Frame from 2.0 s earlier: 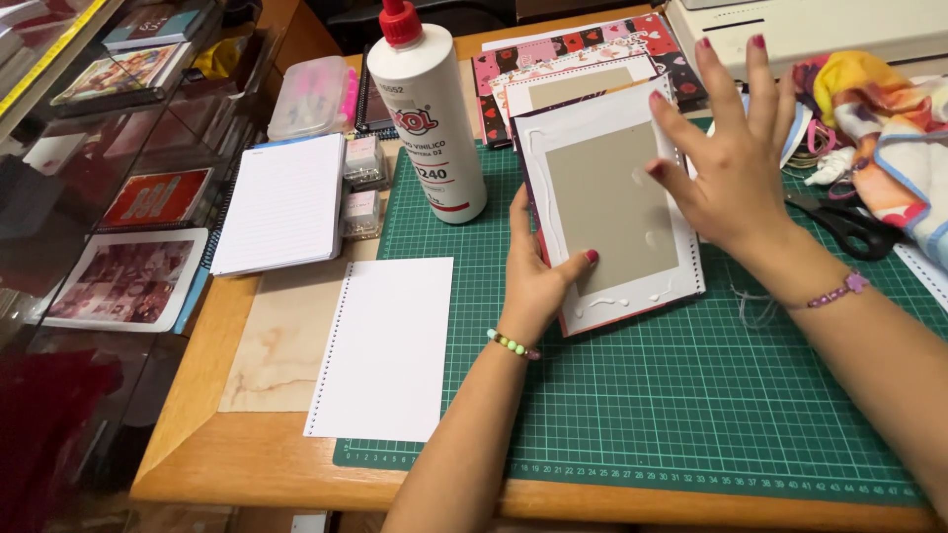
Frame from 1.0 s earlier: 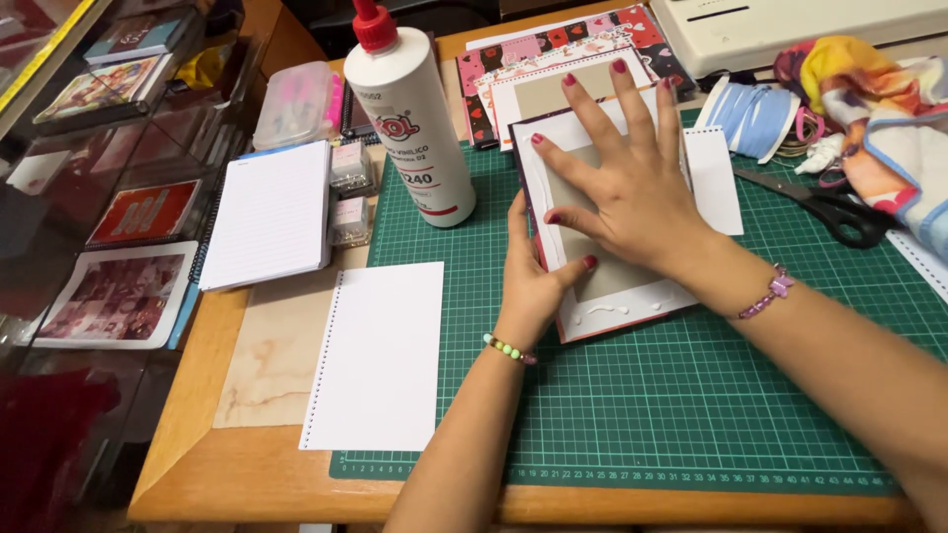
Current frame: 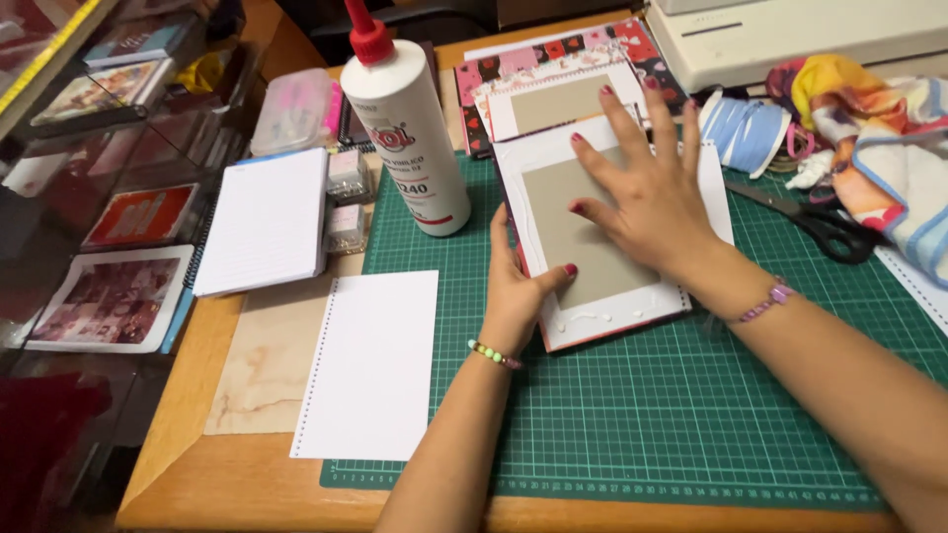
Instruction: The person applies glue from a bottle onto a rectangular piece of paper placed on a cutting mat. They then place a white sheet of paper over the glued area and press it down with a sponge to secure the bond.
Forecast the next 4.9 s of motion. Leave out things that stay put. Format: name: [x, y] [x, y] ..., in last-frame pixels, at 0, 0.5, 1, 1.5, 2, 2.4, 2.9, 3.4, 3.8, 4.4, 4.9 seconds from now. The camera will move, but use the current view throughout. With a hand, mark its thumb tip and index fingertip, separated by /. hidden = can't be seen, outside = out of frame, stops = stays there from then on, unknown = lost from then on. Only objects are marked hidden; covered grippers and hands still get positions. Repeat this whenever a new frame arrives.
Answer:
notebook cover board with grey centre: [590, 227] [590, 224] [583, 223] [576, 200] [622, 196] [638, 227] [587, 184] [571, 173] stops
left hand: [573, 271]/[514, 203] [573, 268]/[516, 200] [570, 265]/[513, 198] [566, 247]/[495, 198] [544, 231]/[501, 191] [574, 264]/[528, 201] [554, 248]/[506, 199] [549, 242]/[488, 204] [548, 241]/[479, 201] [546, 244]/[482, 208] [547, 244]/[481, 208]
right hand: [573, 208]/[568, 138] [608, 211]/[608, 148] [566, 261]/[542, 206] [645, 221]/[686, 118] [646, 180]/[629, 78] [641, 191]/[560, 129] [634, 213]/[621, 166] [597, 327]/[585, 261] [582, 357]/[562, 284] [617, 320]/[596, 246] [612, 318]/[589, 247]

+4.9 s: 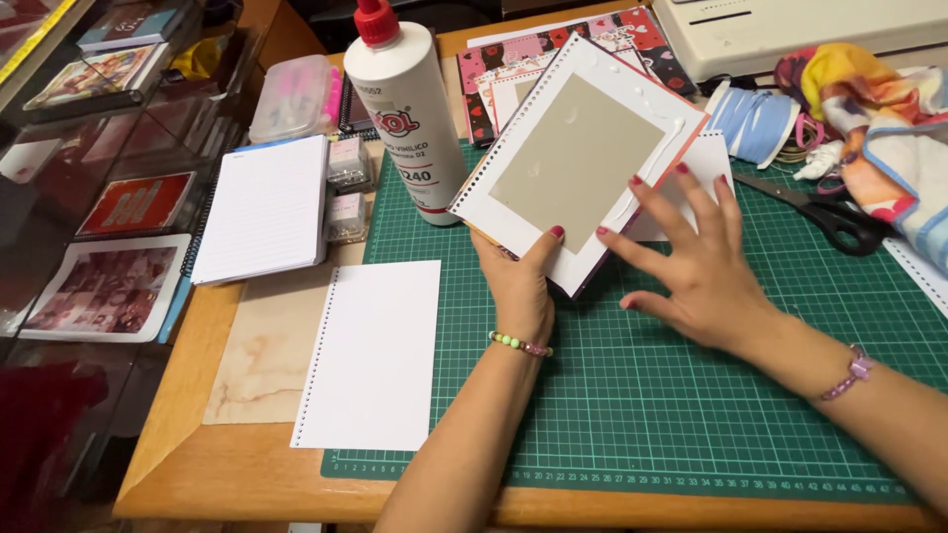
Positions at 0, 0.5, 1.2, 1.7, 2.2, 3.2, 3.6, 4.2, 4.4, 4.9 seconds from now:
notebook cover board with grey centre: [576, 163] [576, 163] [575, 163] [578, 164] [573, 165] [572, 160] [566, 160] [550, 153] [555, 156] [570, 173]
left hand: [558, 232]/[489, 195] [555, 232]/[490, 197] [555, 234]/[491, 199] [554, 233]/[491, 197] [552, 233]/[489, 197] [548, 229]/[484, 193] [546, 228]/[483, 190] [526, 223]/[470, 193] [527, 224]/[461, 178] [525, 234]/[475, 175]
right hand: [624, 306]/[600, 235] [658, 277]/[627, 210] [611, 323]/[576, 253] [697, 245]/[659, 174] [638, 287]/[607, 216] [713, 187]/[686, 134] [683, 207]/[662, 153] [661, 217]/[637, 156] [700, 194]/[665, 137] [725, 234]/[685, 171]

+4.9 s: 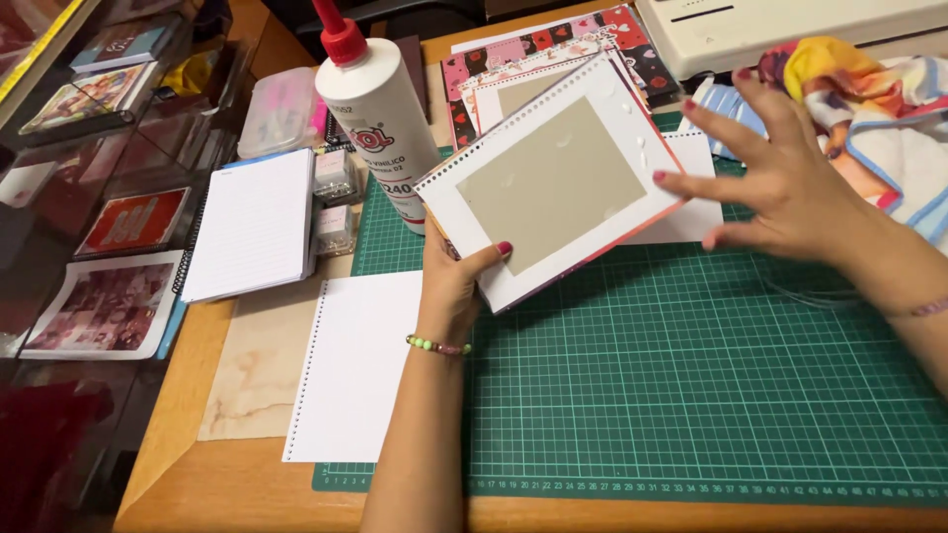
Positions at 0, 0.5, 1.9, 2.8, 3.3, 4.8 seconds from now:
notebook cover board with grey centre: [551, 185] [561, 207] [557, 208] [548, 203] [560, 213] [599, 225]
left hand: [507, 249]/[458, 189] [508, 262]/[470, 193] [505, 264]/[466, 194] [499, 258]/[460, 193] [506, 264]/[471, 194] [535, 275]/[502, 200]
right hand: [707, 244]/[666, 180] [702, 246]/[658, 189] [688, 196]/[646, 146] [702, 246]/[656, 200] [674, 194]/[626, 145] [715, 172]/[749, 95]

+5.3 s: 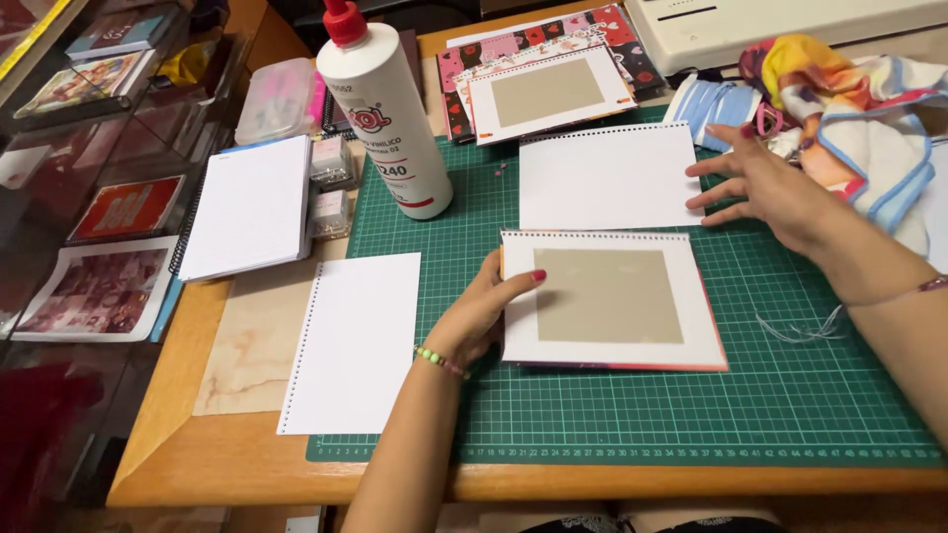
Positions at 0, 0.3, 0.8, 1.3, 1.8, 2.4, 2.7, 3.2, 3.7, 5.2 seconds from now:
notebook cover board with grey centre: [607, 296] [617, 309] [623, 319] stops
white hole-punched sheet: [609, 178] [609, 178] [609, 178] [609, 178] [609, 178] [609, 178] [609, 178] [609, 178] [609, 178] [664, 123]
multicoloured cloth with blue trim: [850, 126] [850, 126] [850, 126] [864, 91] [869, 101] [864, 111] [850, 91] [831, 100] [843, 99] [843, 131]
left hand: [538, 272]/[526, 251] [524, 274]/[502, 247] [602, 241]/[581, 220] [796, 179]/[796, 178] [805, 128]/[823, 134] [804, 128]/[798, 127] [817, 119]/[809, 113] [815, 128]/[812, 125] [677, 139]/[677, 123] [515, 101]/[561, 136]
right hand: [734, 126]/[708, 127] [752, 125]/[705, 136] [782, 127]/[786, 119] [812, 164]/[841, 121] [863, 109]/[870, 107] [839, 127]/[844, 159] [829, 133]/[826, 120] [837, 133]/[836, 122] [787, 128]/[807, 124] [744, 135]/[801, 78]

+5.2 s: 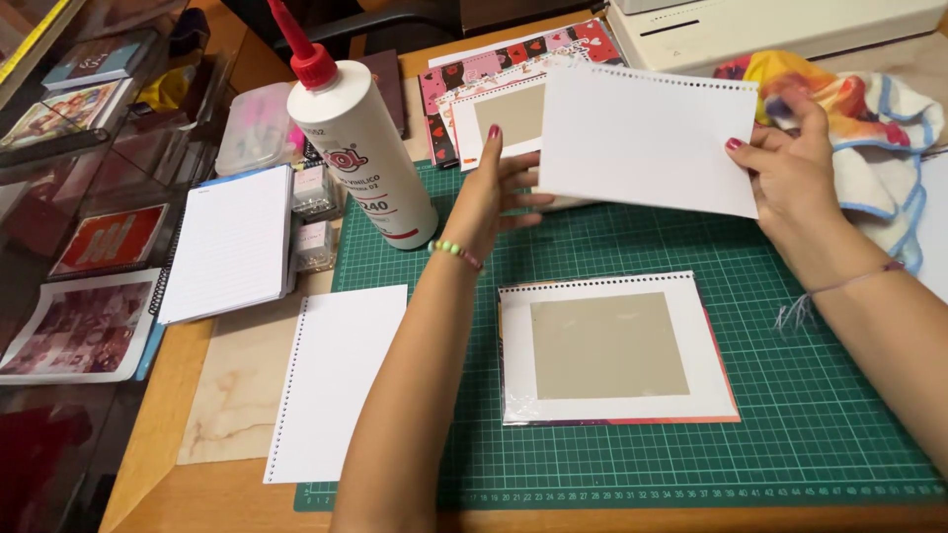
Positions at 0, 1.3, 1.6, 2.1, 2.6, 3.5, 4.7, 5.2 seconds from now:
white hole-punched sheet: [649, 141] [612, 326] [626, 336] [628, 338] [623, 345] [621, 347] [612, 352] [614, 351]
left hand: [495, 129]/[545, 159] [508, 337]/[503, 301] [509, 330]/[519, 321] [494, 316]/[497, 304] [554, 379]/[549, 316] [557, 378]/[543, 316] [559, 382]/[548, 323] [556, 375]/[546, 324]
right hand: [730, 150]/[785, 92] [707, 309]/[712, 251] [727, 326]/[738, 261] [731, 328]/[750, 267] [724, 336]/[742, 270] [723, 334]/[740, 271] [703, 345]/[691, 306] [665, 371]/[646, 299]

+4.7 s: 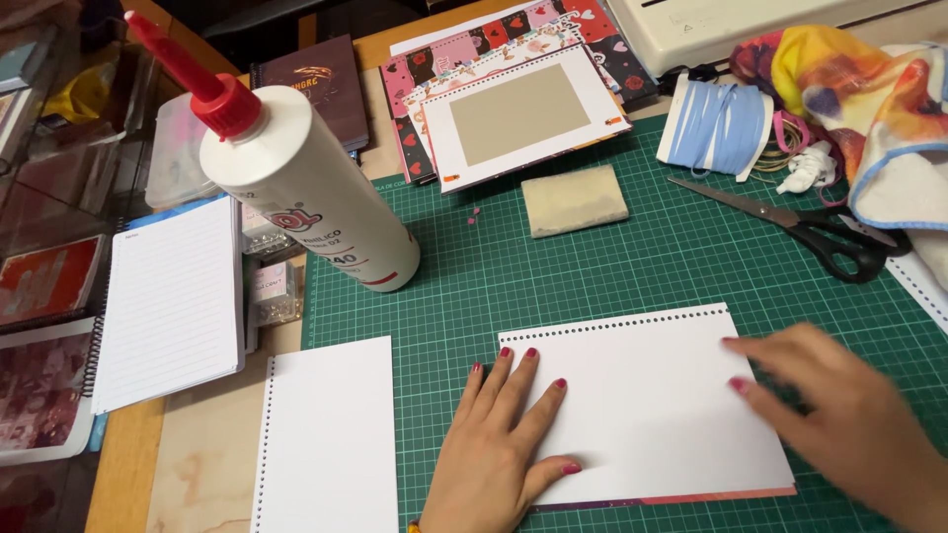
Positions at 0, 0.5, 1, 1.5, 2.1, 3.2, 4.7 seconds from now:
flat beige sponge: [575, 201] [575, 201] [575, 201] [575, 201] [575, 201] [554, 321] [741, 292]
left hand: [581, 462]/[561, 382] [578, 453]/[559, 385] [561, 442]/[562, 390] [605, 445]/[581, 392] [677, 452]/[678, 388] stops
right hand: [742, 392]/[724, 342] [700, 426]/[675, 345] [733, 432]/[695, 343] [738, 434]/[704, 346] [607, 231]/[601, 199] [571, 312]/[568, 312] [736, 294]/[729, 314]

